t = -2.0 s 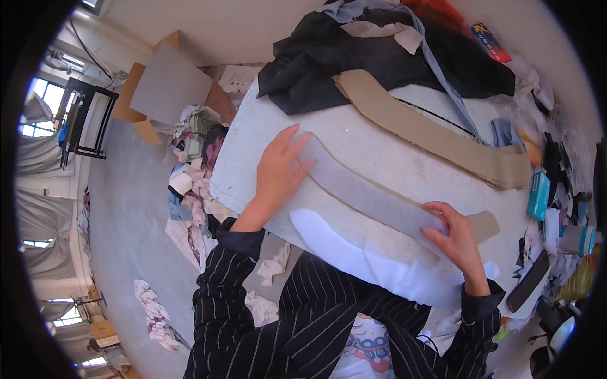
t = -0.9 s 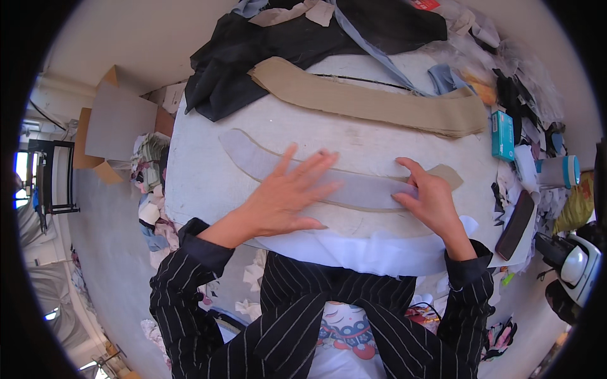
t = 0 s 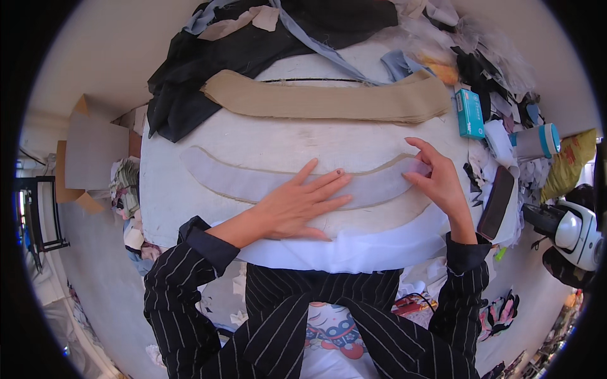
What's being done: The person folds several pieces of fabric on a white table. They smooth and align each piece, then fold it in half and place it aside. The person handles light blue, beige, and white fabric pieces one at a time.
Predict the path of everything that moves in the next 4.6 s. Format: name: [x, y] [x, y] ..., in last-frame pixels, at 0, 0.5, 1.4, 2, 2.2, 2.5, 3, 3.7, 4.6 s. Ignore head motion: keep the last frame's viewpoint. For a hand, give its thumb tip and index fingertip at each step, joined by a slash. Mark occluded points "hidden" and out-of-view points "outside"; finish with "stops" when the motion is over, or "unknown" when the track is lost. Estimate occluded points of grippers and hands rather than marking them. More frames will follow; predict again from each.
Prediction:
sheer white curved fabric strip: [308, 188] [302, 189] [303, 191] [307, 180] [318, 176] [338, 179] [325, 179] [318, 183] [423, 157]
beige curved fabric strip: [324, 102] [324, 102] [324, 102] [324, 102] [324, 102] [324, 102] [324, 102] [324, 102] [305, 99]
left hand: [329, 243]/[348, 196] [328, 246]/[348, 198] [337, 248]/[354, 202] [358, 237]/[375, 195] [374, 238]/[391, 195] [289, 220]/[293, 174] [250, 218]/[246, 178] [231, 194]/[228, 167] [213, 103]/[230, 95]
right hand: [409, 177]/[409, 140] [422, 168]/[424, 154] [423, 169]/[429, 168] [418, 161]/[419, 158] [428, 153]/[430, 153] [425, 145]/[424, 140] [377, 191]/[375, 182] [271, 98]/[273, 92] [232, 113]/[224, 85]

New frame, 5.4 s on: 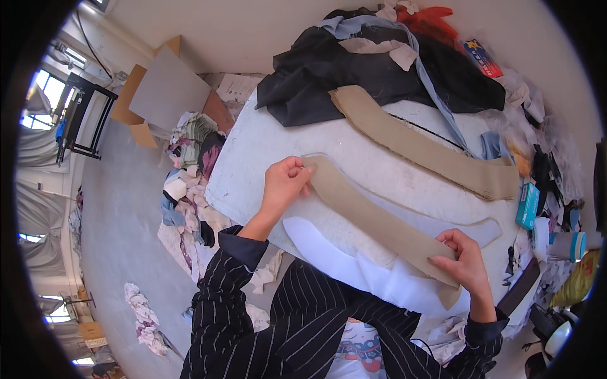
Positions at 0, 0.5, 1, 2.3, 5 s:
beige curved fabric strip: [387, 227] [387, 217] [389, 219] [398, 222] [389, 205]
sheer white curved fabric strip: [370, 275] [370, 275] [370, 275] [370, 275] [398, 273]
left hand: [312, 168]/[308, 173] [310, 167]/[301, 160] [335, 216]/[342, 179] [379, 254]/[394, 212] [401, 307]/[412, 270]
right hand: [433, 261]/[439, 243] [431, 245]/[436, 228] [434, 235]/[440, 219] [444, 230]/[453, 214] [424, 271]/[427, 266]

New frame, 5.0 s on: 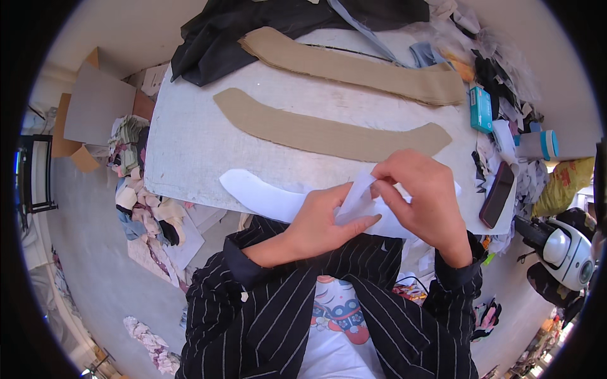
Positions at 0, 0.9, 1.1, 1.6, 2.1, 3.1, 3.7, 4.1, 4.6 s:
sheer white curved fabric strip: [356, 199] [359, 198] [338, 202] [364, 176] [359, 177] [332, 179] [302, 146] stops
left hand: [372, 235]/[371, 193] [310, 225]/[311, 182] [299, 214]/[299, 179] [282, 201]/[278, 176] [337, 167]/[346, 167] [285, 148]/[264, 117] [229, 107]/[216, 90] [230, 101]/[219, 83] [228, 106]/[218, 80]
right hand: [382, 186]/[382, 178] [448, 211]/[453, 192] [353, 201]/[346, 175] [385, 172]/[387, 162] [398, 212]/[401, 202] [378, 210]/[379, 206] [352, 177]/[351, 151] [351, 163]/[350, 135] [347, 164]/[345, 136]

